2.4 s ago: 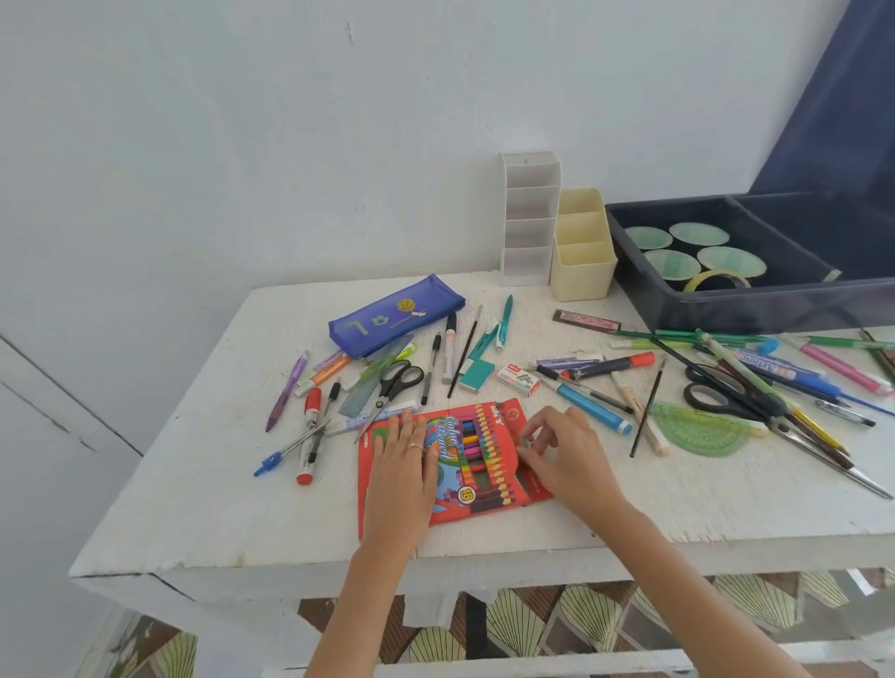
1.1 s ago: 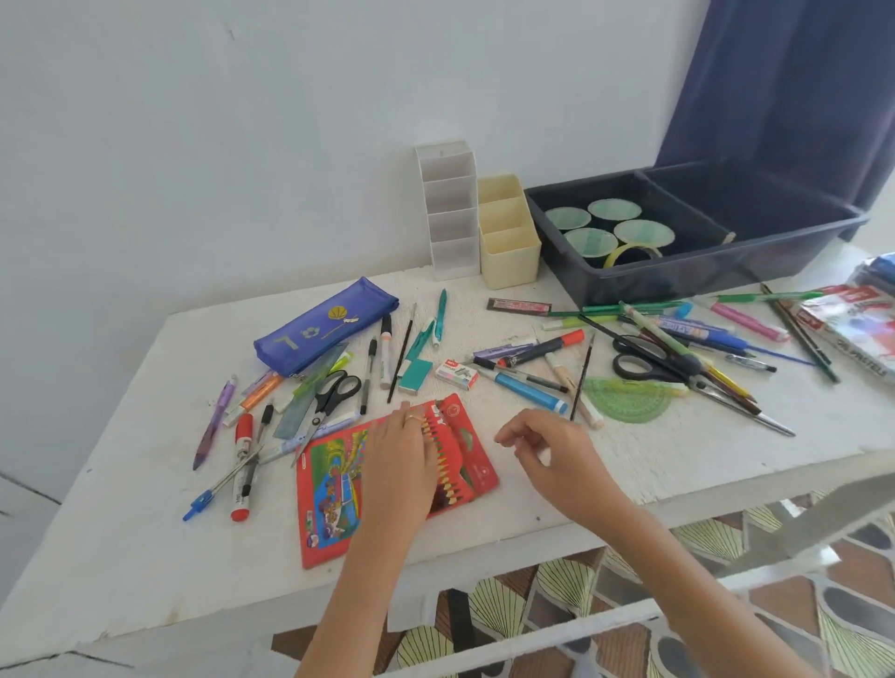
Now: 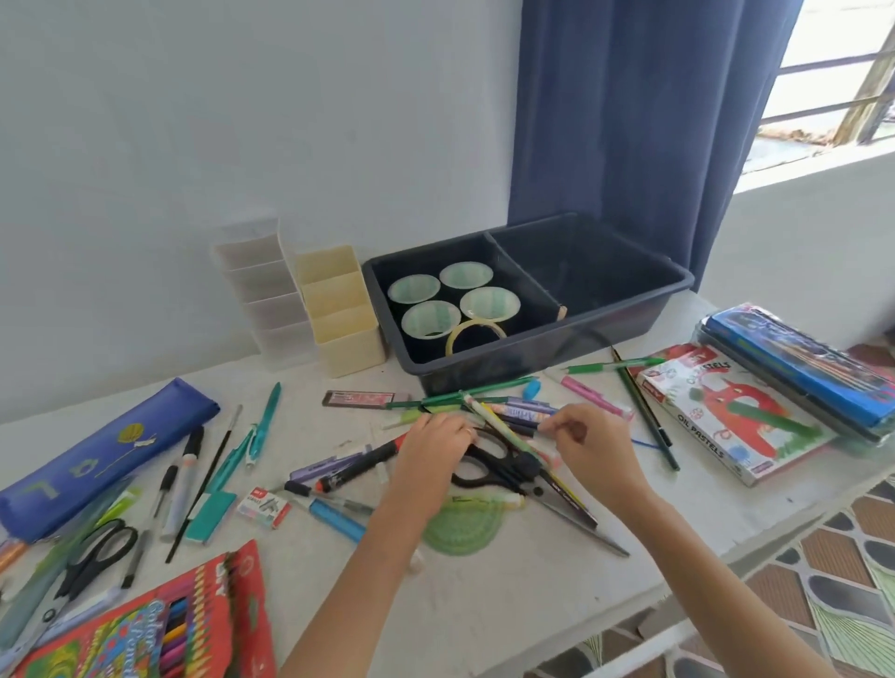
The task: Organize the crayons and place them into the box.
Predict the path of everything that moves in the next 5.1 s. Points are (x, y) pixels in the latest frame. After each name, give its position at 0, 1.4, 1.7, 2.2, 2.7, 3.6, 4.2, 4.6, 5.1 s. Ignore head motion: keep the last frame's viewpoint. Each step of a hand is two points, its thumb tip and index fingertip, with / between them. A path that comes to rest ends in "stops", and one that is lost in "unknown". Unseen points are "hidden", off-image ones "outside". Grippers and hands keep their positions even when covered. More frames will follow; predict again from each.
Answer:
red colored pencil box: (147, 643) (147, 643) (147, 643) (147, 643) outside outside outside outside outside
green colored pencil: (447, 400) (241, 499) (192, 570) outside (359, 553) hidden hidden hidden hidden
dark colored pencil: hidden (199, 493) (149, 554) outside (40, 666) outside outside (293, 596) (244, 659)
left hand: (468, 445)/(485, 424) (238, 506)/(241, 493) (178, 582)/(186, 565) outside/(140, 677) outside/(50, 667) outside/(91, 646) (92, 670)/(124, 620) (101, 676)/(113, 613) outside/(106, 622)
right hand: (563, 429)/(541, 430) (255, 561)/(256, 570) (240, 498)/(200, 451) (224, 611)/(222, 596) (419, 543)/(401, 537) (240, 652)/(234, 638) (184, 628)/(166, 596) (376, 555)/(355, 543) (293, 646)/(265, 641)

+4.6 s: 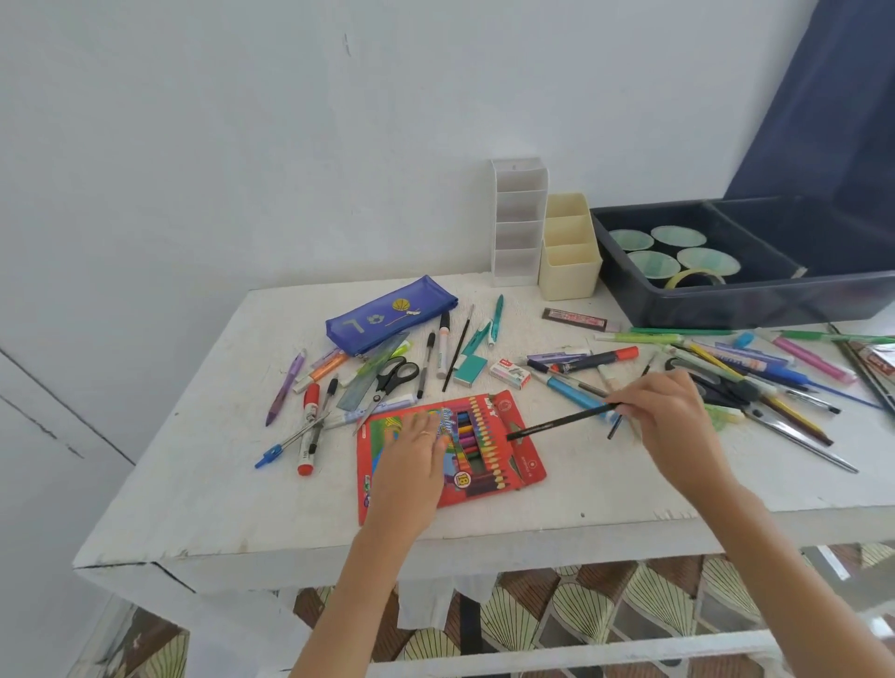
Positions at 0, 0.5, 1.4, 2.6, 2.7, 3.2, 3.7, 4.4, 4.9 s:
red colored pencil box: (450, 453) (450, 453) (447, 455) (533, 383) (533, 383) (533, 383) (533, 383) (533, 383) (451, 451)
dark colored pencil: (571, 418) (525, 453) hidden hidden hidden hidden hidden hidden hidden
dark green colored pencil: (867, 375) (867, 375) (867, 375) (893, 381) (890, 382) (878, 364) (879, 376) (579, 414) (568, 422)
green colored pencil: (685, 331) (685, 331) (685, 331) (666, 332) (664, 336) (662, 346) (696, 334) (496, 394) (391, 452)
left hand: (440, 430)/(433, 401) (433, 443)/(425, 407) (444, 446)/(427, 408) (727, 323)/(725, 314) (717, 332)/(722, 314) (718, 339)/(720, 327) (718, 366)/(754, 334) (506, 408)/(519, 388) (451, 439)/(448, 404)
right hand: (629, 412)/(614, 399) (544, 464)/(529, 452) (512, 449)/(514, 449) (892, 356)/(866, 353) (885, 352)/(862, 353) (859, 365)/(855, 361) (838, 355)/(832, 365) (590, 390)/(603, 356) (604, 397)/(621, 375)

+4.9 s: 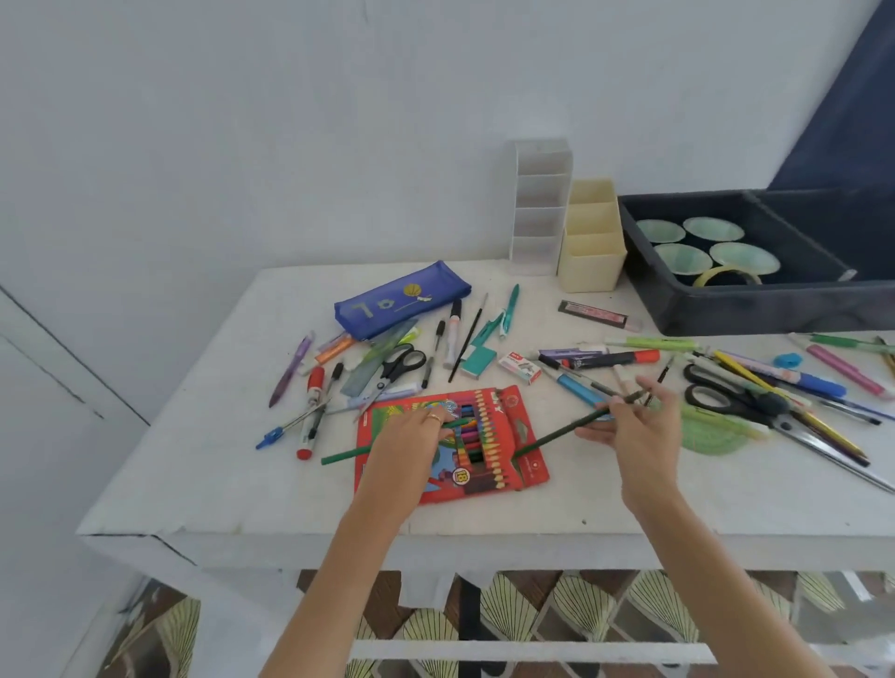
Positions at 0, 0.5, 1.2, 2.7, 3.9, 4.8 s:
red colored pencil box: (452, 446) (449, 445) (449, 448) (449, 448) (424, 444) (424, 444)
dark green colored pencil: (576, 424) (530, 461) hidden hidden hidden hidden
green colored pencil: (392, 442) (392, 447) (394, 450) (548, 464) hidden hidden
yellow colored pencil: (786, 401) (786, 401) (786, 401) (786, 401) (786, 401) (798, 373)
brown colored pencil: (814, 431) (814, 431) (814, 431) (814, 431) (814, 431) (815, 393)
left hand: (452, 434)/(452, 396) (449, 443)/(452, 411) (453, 441)/(451, 409) (452, 430)/(437, 396) (617, 404)/(622, 378) (783, 372)/(777, 371)
right hand: (616, 400)/(637, 377) (522, 465)/(529, 456) (513, 463)/(523, 447) (566, 465)/(555, 455) (705, 441)/(689, 433) (830, 409)/(821, 409)

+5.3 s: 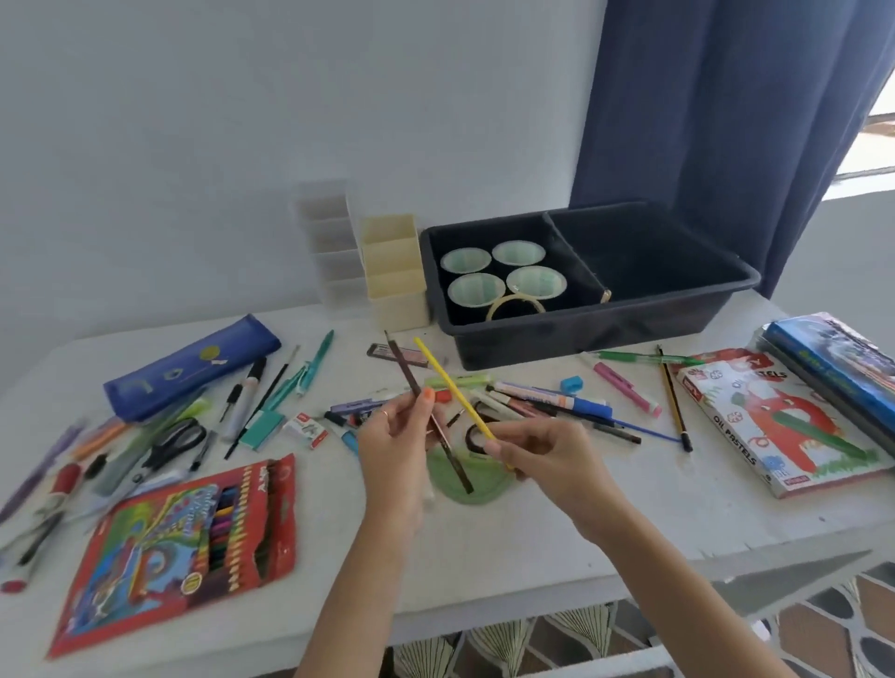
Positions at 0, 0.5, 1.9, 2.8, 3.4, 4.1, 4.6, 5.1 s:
red colored pencil box: (179, 545) (179, 545) (220, 537) (233, 532) (236, 532) (232, 534) (210, 521) (210, 521)
yellow colored pencil: (459, 394) (354, 520) hidden hidden hidden hidden hidden hidden
brown colored pencil: (428, 412) (214, 472) (166, 551) (345, 541) (280, 574) hidden hidden hidden
left hand: (427, 392)/(437, 396) (222, 478)/(221, 472) (182, 531)/(187, 515) (196, 524)/(177, 478) (199, 525)/(177, 480) (198, 527)/(177, 480) (296, 483)/(305, 446) (517, 430)/(524, 406)
right hand: (483, 445)/(479, 431) (406, 512)/(395, 510) (263, 569)/(254, 558) (402, 527)/(382, 515) (293, 579)/(285, 566) (290, 566)/(263, 562) (373, 518)/(335, 503) (627, 465)/(607, 450)

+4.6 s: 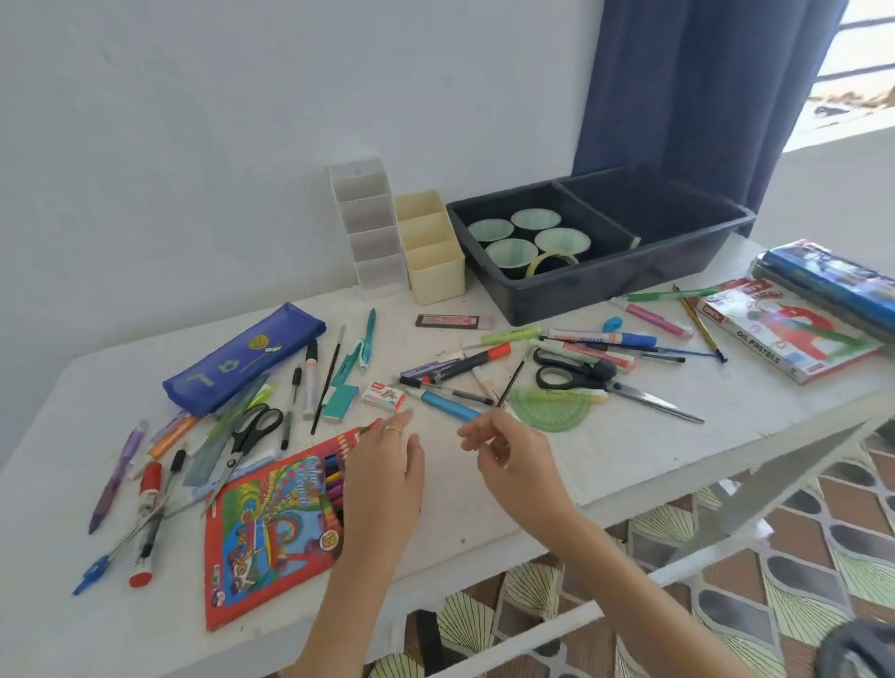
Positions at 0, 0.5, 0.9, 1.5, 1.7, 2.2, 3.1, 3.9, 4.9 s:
red colored pencil box: (287, 524) (287, 524) (287, 524) (287, 524) (287, 524) (310, 513) (323, 506) (318, 507) (319, 513)
black colored pencil: (629, 351) (629, 351) (624, 352) (569, 339) (529, 359) (459, 433) (445, 459) (391, 490) hidden
left hand: (415, 430)/(408, 400) (594, 358)/(591, 339) (618, 336)/(617, 318) (512, 327)/(518, 308) (446, 357)/(456, 337) (298, 487)/(299, 469) (348, 502)/(319, 452) (338, 494)/(318, 451) (326, 462)/(307, 429)
right hand: (491, 449)/(461, 438) (686, 375)/(667, 366) (651, 340)/(643, 341) (637, 335)/(621, 335) (596, 347)/(579, 346) (522, 399)/(505, 396) (491, 438)/(470, 436) (387, 492)/(377, 492) (403, 460)/(400, 469)

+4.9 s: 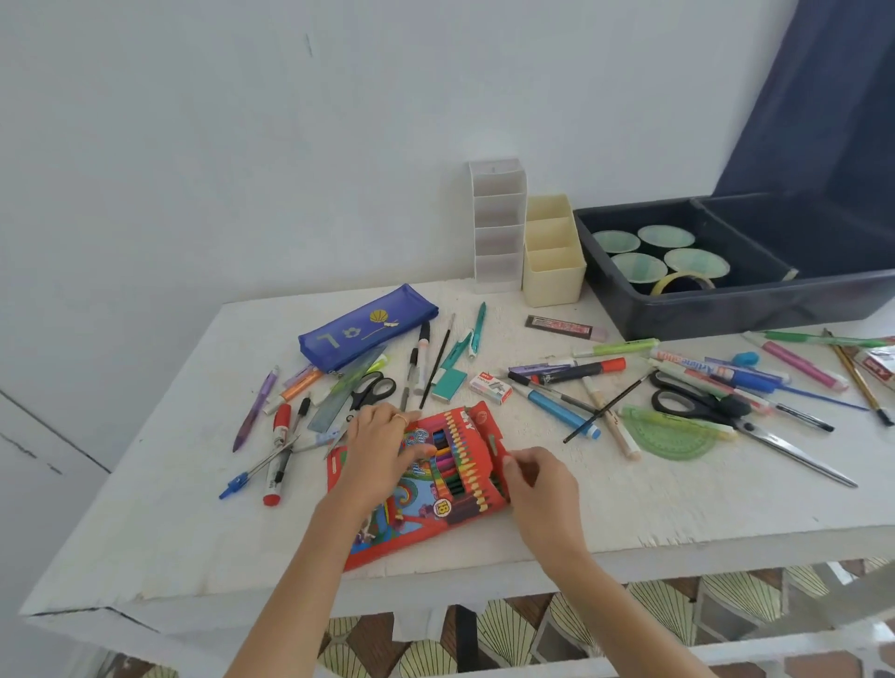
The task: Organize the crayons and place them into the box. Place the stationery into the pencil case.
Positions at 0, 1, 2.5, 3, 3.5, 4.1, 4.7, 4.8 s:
red colored pencil box: (424, 482) (870, 388) outside outside hidden hidden hidden hidden
blue pencil case: (368, 326) (368, 326) (368, 326) (368, 326) (368, 326) (373, 326) (353, 269) (332, 262)
left hand: (435, 437)/(419, 402) (787, 397)/(760, 382) outside (725, 369)/(704, 340) (441, 377)/(444, 367) (370, 341)/(363, 324) (330, 270)/(331, 260) (316, 267)/(304, 249)
right hand: (512, 450)/(507, 458) (883, 382)/(887, 372) outside (747, 382)/(731, 369) (501, 401)/(474, 398) (413, 334)/(404, 338) (356, 304)/(351, 285) (357, 300)/(336, 272)

